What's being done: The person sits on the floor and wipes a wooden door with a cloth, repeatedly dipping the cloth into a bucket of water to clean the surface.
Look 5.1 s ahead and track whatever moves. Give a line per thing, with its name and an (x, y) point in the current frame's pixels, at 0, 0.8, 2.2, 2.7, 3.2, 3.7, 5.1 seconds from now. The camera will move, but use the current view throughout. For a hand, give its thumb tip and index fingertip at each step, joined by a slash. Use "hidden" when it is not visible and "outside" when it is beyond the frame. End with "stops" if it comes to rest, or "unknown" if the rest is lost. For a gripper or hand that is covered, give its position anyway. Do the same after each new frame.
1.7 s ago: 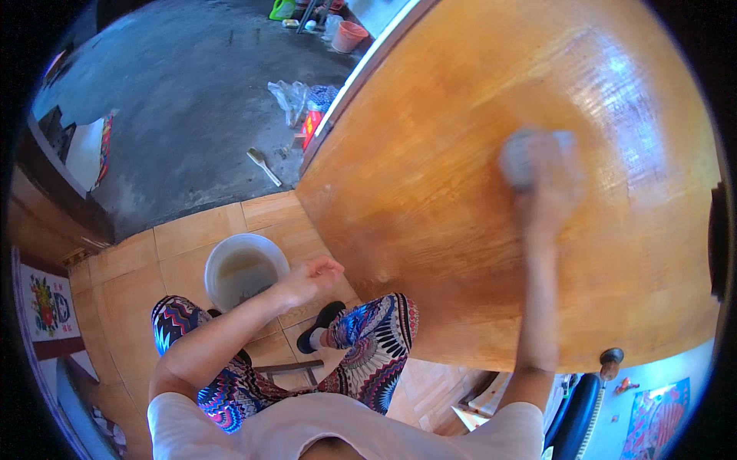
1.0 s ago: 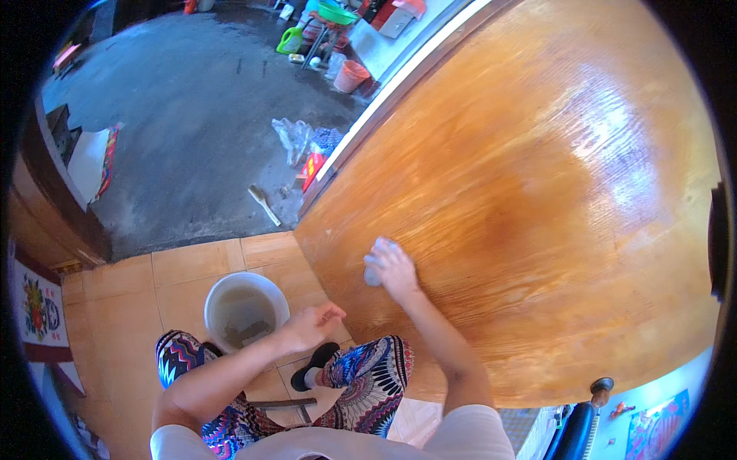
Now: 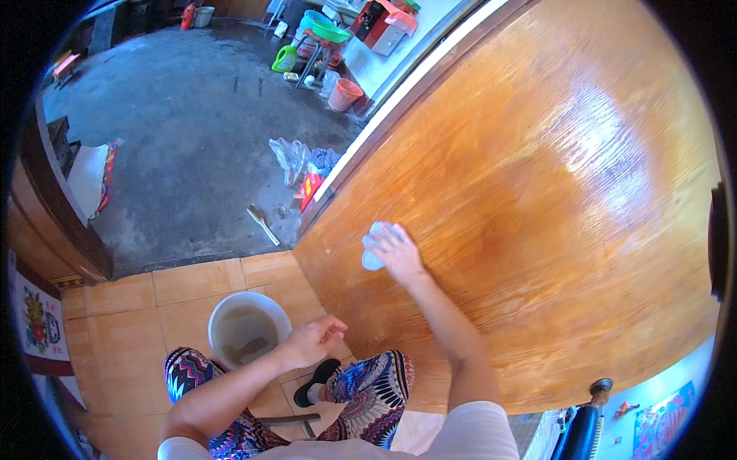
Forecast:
grey cloth: (377, 246) (370, 183) (502, 112) (351, 190) (309, 270) (330, 265) (309, 281)
left hand: (339, 335)/(341, 329) (348, 337)/(348, 334) (368, 333)/(369, 326) (354, 318)/(359, 317) (333, 324)/(338, 321) (342, 312)/(348, 312) (336, 316)/(338, 315)
right hand: (382, 250)/(369, 237) (375, 173)/(366, 155) (504, 126)/(505, 93) (358, 203)/(354, 172) (301, 275)/(298, 265) (332, 266)/(326, 255) (308, 286)/(304, 277)

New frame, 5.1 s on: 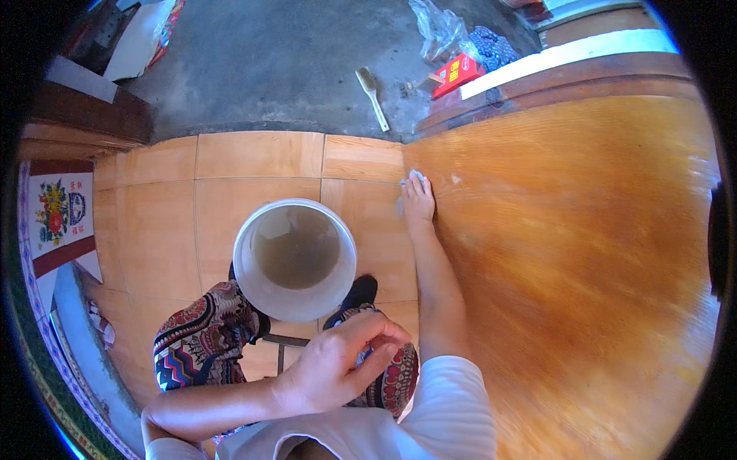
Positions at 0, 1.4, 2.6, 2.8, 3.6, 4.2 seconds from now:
grey cloth: (410, 191) (510, 197) (440, 197) (491, 245) (474, 266) (445, 259)
left hand: (394, 350)/(402, 342) (433, 374)/(435, 363) (424, 367)/(429, 357) (434, 384)/(440, 375) (431, 385)/(434, 376) (427, 392)/(427, 383)
right hand: (405, 198)/(406, 182) (506, 201)/(504, 183) (439, 204)/(439, 195) (496, 257)/(488, 234) (476, 280)/(470, 262) (442, 265)/(440, 251)

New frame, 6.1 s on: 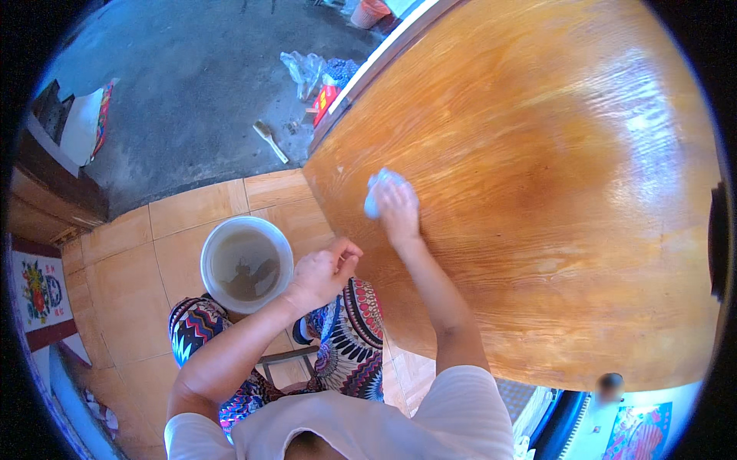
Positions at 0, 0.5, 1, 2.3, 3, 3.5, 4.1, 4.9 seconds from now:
grey cloth: (381, 192) (688, 116) (405, 193) (467, 105) (610, 217) (668, 278) (523, 291) (594, 310)
wooden door with round knob: (530, 201) (530, 201) (530, 201) (578, 203) (599, 244) (577, 263) (561, 247) (578, 273)
left hand: (352, 259)/(353, 254) (356, 259)/(356, 254) (349, 254)/(349, 249) (349, 261)/(349, 256) (348, 258)/(348, 253) (341, 252)/(341, 246) (330, 258)/(330, 252) (321, 261)/(323, 253)

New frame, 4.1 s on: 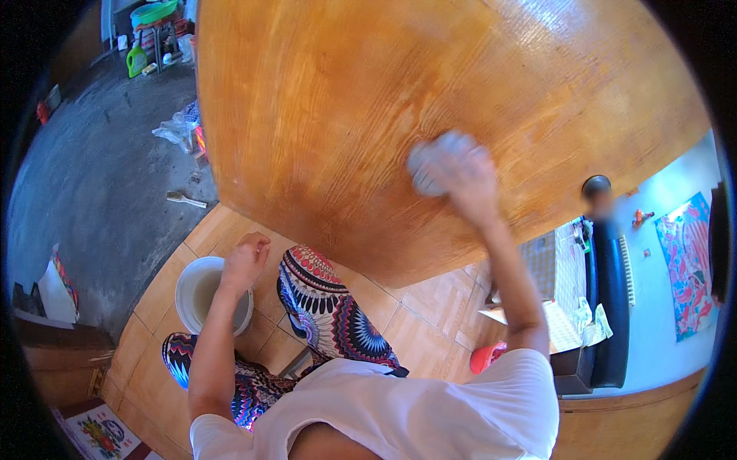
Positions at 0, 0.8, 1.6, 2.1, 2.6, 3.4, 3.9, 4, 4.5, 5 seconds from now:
grey cloth: (440, 163) (521, 133) (588, 104) (428, 234) (446, 232) (463, 92) hidden hidden hidden (419, 28)
wooden door with round knob: (426, 98) (445, 102) (470, 94) (484, 116) (484, 116) (488, 70) (511, 51) (508, 45) (502, 31) (469, 29)
left hand: (267, 246)/(265, 241) (263, 253)/(261, 247) (265, 255)/(265, 249) (271, 255)/(272, 248) (379, 265)/(378, 242) (462, 109)/(468, 48) unknown
right hand: (458, 178)/(437, 164) (508, 160)/(516, 132) (566, 125)/(582, 98) (437, 248)/(434, 228) (460, 240)/(441, 221) (562, 220)/(558, 209) (560, 225)/(550, 211) (559, 228)/(549, 213) (549, 237)/(541, 222) (554, 231)/(550, 226)

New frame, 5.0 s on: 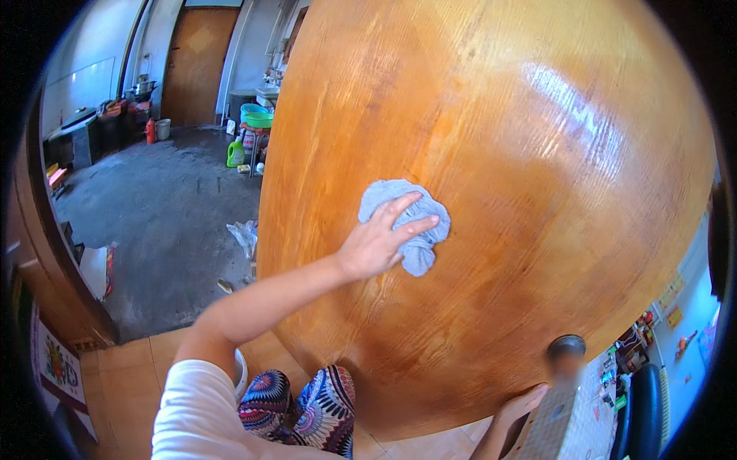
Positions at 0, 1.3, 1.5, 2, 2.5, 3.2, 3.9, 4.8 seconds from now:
grey cloth: (407, 221) (485, 112) (497, 96) (563, 74) (634, 176) (665, 247) (654, 273) hidden
wooden door with round knob: (472, 207) (491, 231) (490, 227) (511, 218) (527, 225) (530, 231) (522, 232) (519, 233)
left hand: (395, 245)/(433, 220) (483, 52)/(484, 23) (494, 108)/(504, 77) (564, 70)/(576, 45) (625, 185)/(644, 182) (661, 257)/(677, 258) (643, 283)/(662, 287) (644, 93)/(643, 65)
right hand: (539, 384)/(542, 381) (544, 381)/(545, 373) (544, 382)/(546, 374) (537, 380)/(541, 372) (539, 379)/(534, 372) (538, 376)/(534, 369) (534, 374)/(530, 367) (533, 376)/(526, 370)

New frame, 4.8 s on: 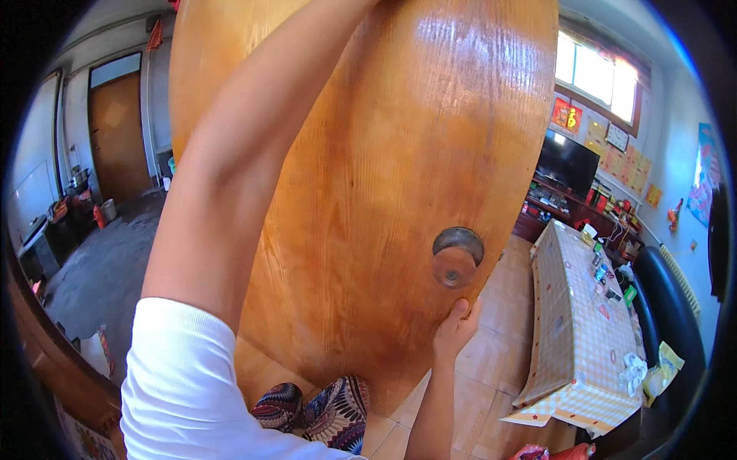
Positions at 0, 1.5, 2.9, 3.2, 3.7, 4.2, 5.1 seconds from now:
grey cloth: hidden (510, 153) (388, 185) (350, 54) (403, 208) (393, 225) (393, 266)
wooden door with round knob: (363, 155) (363, 159) (364, 164) (364, 167) (366, 171) (362, 175) (362, 197)
left hand: outside (504, 173)/(536, 180) (375, 208)/(413, 209) (432, 40)/(441, 9) (398, 225)/(431, 222) (392, 252)/(421, 244) (396, 284)/(417, 285)
right hand: (461, 298)/(461, 295) (470, 289)/(467, 286) (471, 282)/(470, 280) (468, 288)/(465, 286) (477, 283)/(476, 280) (475, 283)/(471, 280) (483, 282)/(478, 277)

